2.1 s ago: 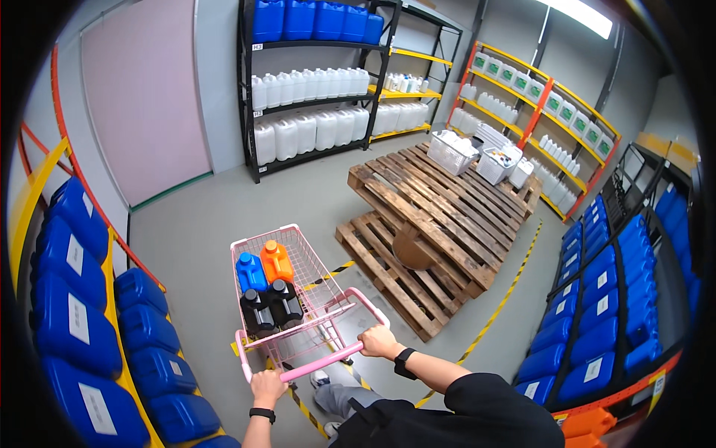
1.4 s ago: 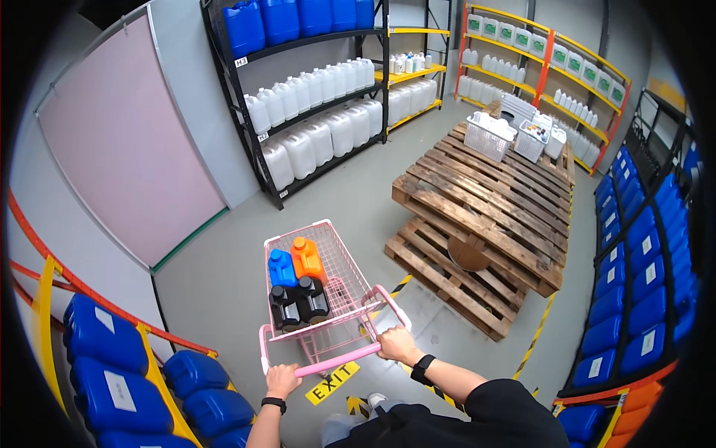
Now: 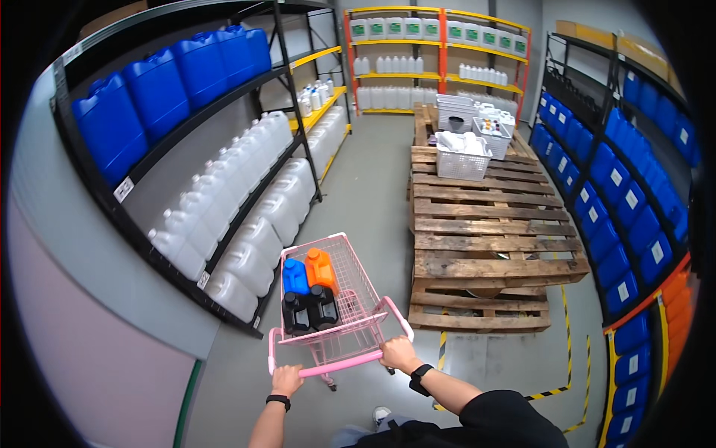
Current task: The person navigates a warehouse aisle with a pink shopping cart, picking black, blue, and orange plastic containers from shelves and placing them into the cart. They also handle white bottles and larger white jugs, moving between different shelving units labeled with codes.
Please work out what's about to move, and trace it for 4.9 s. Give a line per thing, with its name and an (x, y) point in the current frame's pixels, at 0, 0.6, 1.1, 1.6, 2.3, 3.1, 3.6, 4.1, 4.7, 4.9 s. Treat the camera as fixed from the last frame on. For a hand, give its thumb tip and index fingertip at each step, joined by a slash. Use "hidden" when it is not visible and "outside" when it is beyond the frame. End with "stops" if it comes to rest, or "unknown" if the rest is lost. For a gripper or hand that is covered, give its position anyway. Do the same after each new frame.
pink shopping cart: (330, 302) (343, 243) (349, 200) (359, 176) (365, 160) (369, 149) stops
black plastic jug: (295, 312) (304, 240) (322, 188) (338, 159) (344, 141) (360, 129) (360, 127) (352, 131) (346, 144) (346, 144)
black plastic jug: (322, 307) (332, 243) (342, 196) (353, 171) (358, 152) (365, 144) (366, 143) (360, 146) stops
blue plastic jug: (294, 277) (313, 218) (330, 176) (343, 154) (350, 139) (354, 128) (354, 130) (353, 137) stops
orange plastic jug: (320, 270) (333, 211) (348, 174) (360, 152) (365, 136) (371, 129) (370, 129) (365, 133) stops
white basket of white bottles: (462, 156) (462, 156) (462, 156) (462, 156) (462, 156) (467, 154) (505, 171) stops
left hand: (303, 374)/(301, 372) (305, 291)/(304, 289) (313, 227)/(312, 225) (327, 191)/(326, 190) (337, 165)/(333, 163) (375, 155)/(374, 158) (377, 147)/(374, 149) (356, 141)/(354, 143) (346, 152)/(340, 154) (348, 152)/(342, 154)
right hand: (383, 357)/(387, 353) (375, 282)/(379, 281) (373, 225)/(376, 225) (378, 192)/(381, 191) (400, 150)/(410, 148) (463, 175)/(468, 178) (505, 190)/(509, 194) (485, 178)/(486, 188) (361, 146)/(365, 150) (358, 150)/(362, 155)

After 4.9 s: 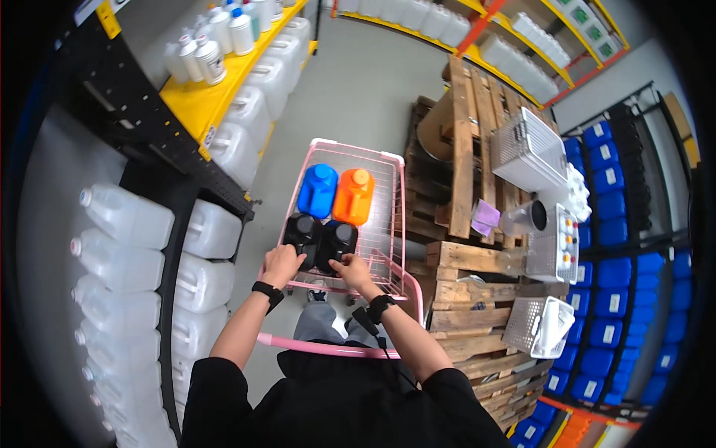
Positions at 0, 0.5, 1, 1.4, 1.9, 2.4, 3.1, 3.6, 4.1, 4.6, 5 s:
black plastic jug: (301, 239) (299, 241) (316, 234) (417, 235) (524, 281) (518, 309) (520, 301) stops
black plastic jug: (337, 245) (443, 273) (507, 318) (501, 330) (512, 334) (516, 341) (515, 322) stops
blue plastic jug: (318, 192) (318, 192) (318, 192) (318, 192) (318, 192) (318, 192) (318, 192) (318, 192) (316, 210) (343, 204) (483, 248)
orange plastic jug: (354, 197) (354, 197) (354, 197) (354, 197) (354, 197) (354, 197) (354, 197) (354, 197) (346, 251) (405, 245) (501, 295)
left hand: (304, 257)/(291, 258) (294, 256)/(279, 258) (291, 224)/(276, 235) (385, 228)/(369, 237) (520, 283)/(511, 274) (521, 309)/(513, 301) (519, 301)/(514, 292) (346, 272)/(336, 270) (321, 223)/(307, 227) (338, 208)/(319, 216) (467, 253)/(456, 250)
right hand: (328, 262)/(337, 261) (465, 294)/(459, 291) (500, 323)/(502, 323) (505, 337)/(504, 335) (506, 338)/(505, 336) (507, 342)/(506, 341) (507, 336)/(507, 335) (440, 296)/(439, 292) (335, 265)/(349, 267) (403, 253)/(402, 260) (490, 303)/(486, 310)

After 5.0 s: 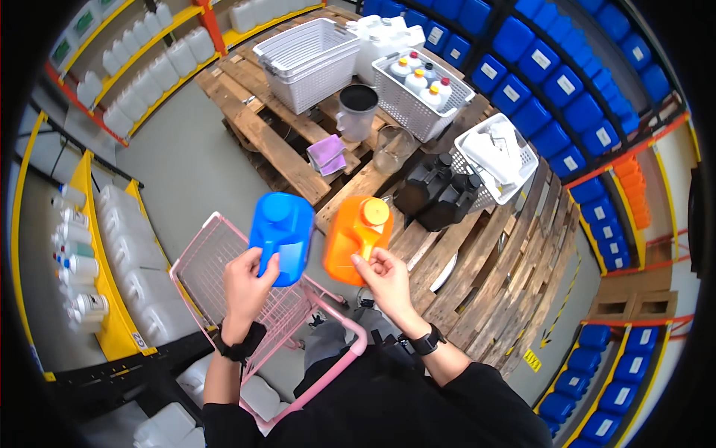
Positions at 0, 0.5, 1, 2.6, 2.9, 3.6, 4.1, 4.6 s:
pink shopping cart: (252, 308) (252, 308) (252, 308) (230, 318) (208, 299) (156, 225) (135, 185) (114, 165)
blue plastic jug: (281, 236) (400, 214) (397, 214) (381, 239) (381, 239) hidden hidden hidden
orange plastic jug: (358, 239) (432, 236) (427, 236) (414, 262) (414, 262) hidden hidden hidden
left hand: (274, 258)/(265, 266) (391, 218)/(376, 220) (392, 222)/(382, 214) (281, 387)/(276, 386) (256, 367)/(252, 367) (191, 295)/(185, 290) (160, 233)/(158, 230) (138, 195)/(129, 189)
right hand: (354, 259)/(360, 265) (418, 243)/(419, 252) (419, 247)/(418, 254) (327, 345)/(331, 335) (302, 323)/(305, 315) (223, 243)/(227, 238) (192, 185)/(196, 180) (176, 147)/(180, 142)

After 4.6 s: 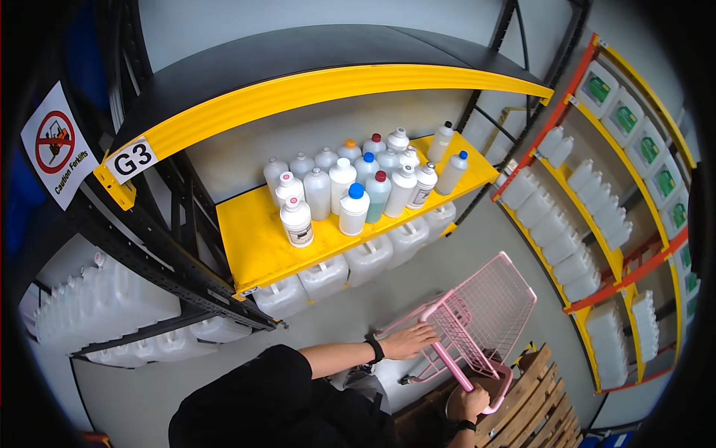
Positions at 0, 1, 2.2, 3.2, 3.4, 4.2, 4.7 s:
pink shopping cart: (472, 325) (399, 231) stops
white bottle with printed label: (296, 223) (296, 225) (229, 224) (214, 218) stops
white bottle with pink-marked cap: (289, 193) (289, 193) (257, 212) (229, 201) stops
translucent white bottle: (318, 193) (318, 193) hidden (270, 205) (272, 223) (231, 241) (227, 239)
translucent white bottle: (276, 177) (276, 177) hidden hidden hidden (271, 212) (246, 224)
left hand: (423, 353)/(435, 340) (298, 220)/(290, 200) (220, 205)/(217, 199) (259, 222)/(244, 202) (287, 232)/(258, 209) (247, 249)/(217, 235) (244, 247)/(212, 229)
right hand: (465, 387)/(470, 390) (440, 305)/(465, 281) (255, 202)/(253, 190) (274, 193)/(271, 179) (268, 221)/(267, 205) (283, 214)/(275, 202) (285, 185)/(283, 173)

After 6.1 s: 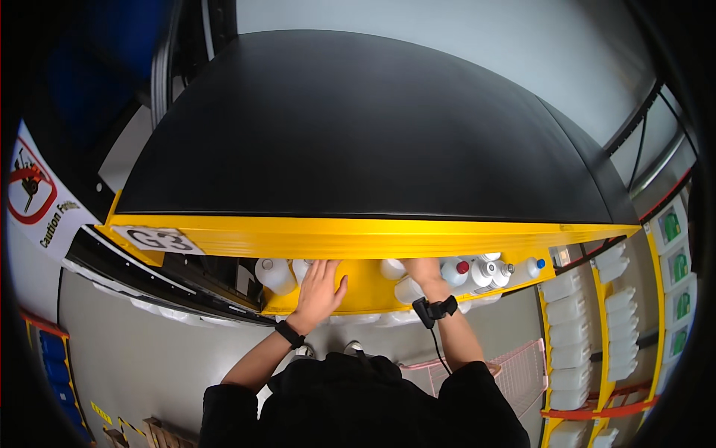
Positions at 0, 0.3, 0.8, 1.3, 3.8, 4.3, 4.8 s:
white bottle with white cap: (394, 268) (362, 274) (358, 270) stops
white bottle with blue cap: (408, 290) (408, 290) (417, 286) (389, 272) hidden hidden hidden
left hand: (344, 279)/(339, 256) (359, 278)/(356, 254) (359, 272)/(356, 248) (354, 272)/(354, 245) (351, 273)/(351, 254) stops
right hand: (396, 247)/(401, 234) (359, 260)/(362, 245) (428, 287)/(435, 269) (400, 258)/(405, 240) unknown

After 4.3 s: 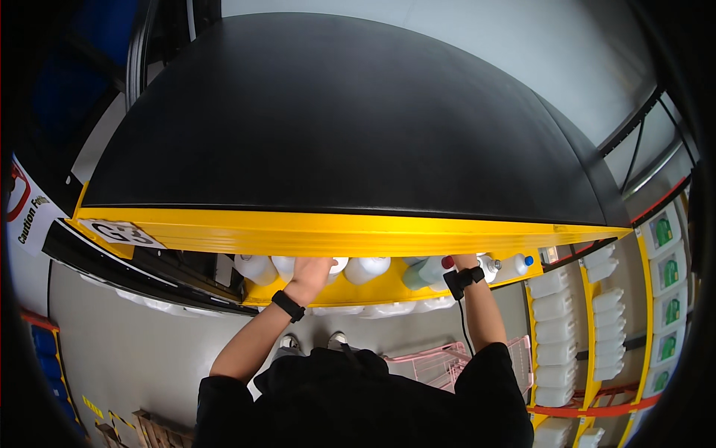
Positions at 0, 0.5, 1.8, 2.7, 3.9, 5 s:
greenish bottle with red cap: (425, 272) (425, 272) (436, 269) hidden hidden (410, 234)
left hand: (332, 267)/(332, 246) (332, 267)/(331, 242) (363, 273)/(381, 238) (360, 279)/(366, 251) (369, 276)/(377, 247) (360, 277)/(370, 245)

